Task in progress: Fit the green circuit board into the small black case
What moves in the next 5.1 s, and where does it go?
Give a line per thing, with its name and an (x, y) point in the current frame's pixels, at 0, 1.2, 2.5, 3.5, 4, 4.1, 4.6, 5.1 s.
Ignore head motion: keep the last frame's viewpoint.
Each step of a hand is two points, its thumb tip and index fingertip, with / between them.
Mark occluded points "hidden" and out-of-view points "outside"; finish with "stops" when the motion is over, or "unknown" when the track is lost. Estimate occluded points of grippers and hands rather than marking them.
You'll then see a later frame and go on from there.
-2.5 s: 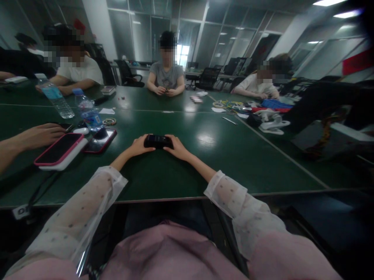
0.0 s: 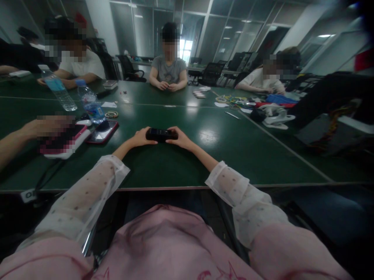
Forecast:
small black case: (162, 135) (163, 134) (178, 126) (179, 127) (177, 127) (177, 127) (173, 122) (164, 129)
right hand: (167, 142)/(168, 131) (166, 141)/(167, 130) (178, 132)/(185, 123) (183, 129)/(181, 123) (180, 132)/(182, 120) (180, 132)/(182, 121) (175, 129)/(180, 121) (167, 136)/(170, 125)

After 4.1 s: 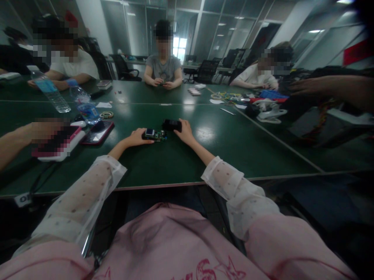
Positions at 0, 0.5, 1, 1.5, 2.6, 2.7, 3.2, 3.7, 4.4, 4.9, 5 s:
small black case: (172, 125) (168, 120) (159, 128) (158, 134) (157, 134) (157, 134) (157, 134) (161, 128) (177, 123) stops
right hand: (175, 130)/(178, 118) (170, 127)/(175, 118) (163, 134)/(165, 123) (162, 141)/(164, 130) (163, 142)/(164, 130) (163, 142)/(164, 130) (162, 142)/(164, 130) (163, 135)/(167, 125) (176, 129)/(184, 122) stops

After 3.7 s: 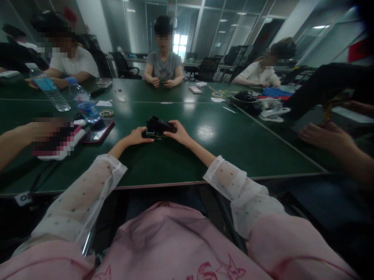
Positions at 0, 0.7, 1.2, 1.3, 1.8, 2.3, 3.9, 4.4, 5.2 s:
small black case: (161, 126) (178, 121) (177, 123) (177, 123) (177, 123) (177, 123) (160, 127) (157, 133) (157, 133)
right hand: (164, 134)/(168, 124) (177, 127)/(185, 120) (177, 128)/(183, 121) (176, 129)/(184, 121) (177, 128)/(183, 121) (176, 129)/(185, 120) (163, 132)/(165, 123) (161, 142)/(162, 130) (161, 141)/(162, 130)

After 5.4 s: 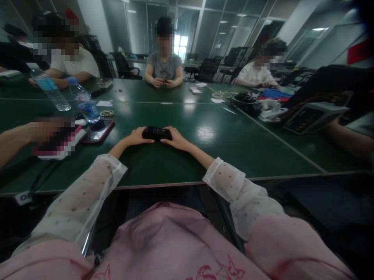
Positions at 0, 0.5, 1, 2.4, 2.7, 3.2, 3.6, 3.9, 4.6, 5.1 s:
small black case: (157, 134) (157, 133) (158, 132) (189, 121) (189, 121) (185, 117) (162, 122) (160, 129) (158, 133) (158, 132)
right hand: (161, 141)/(163, 130) (161, 140)/(163, 131) (162, 138)/(164, 129) (188, 127)/(196, 119) (189, 126)/(196, 119) (185, 121)/(191, 115) (165, 130)/(167, 118) (164, 136)/(163, 125) (163, 139)/(163, 128) (164, 139)/(163, 128)

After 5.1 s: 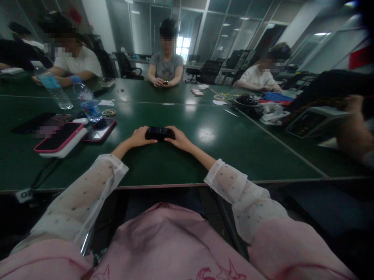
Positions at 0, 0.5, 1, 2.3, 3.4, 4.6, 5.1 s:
small black case: (160, 133) (161, 132) (162, 129) (182, 124) (165, 122) (160, 133) (160, 132)
right hand: (166, 140)/(165, 128) (166, 138)/(166, 128) (166, 135)/(168, 125) (184, 123)/(199, 115) (169, 129)/(172, 118) (167, 138)/(165, 126) (167, 138)/(165, 125)

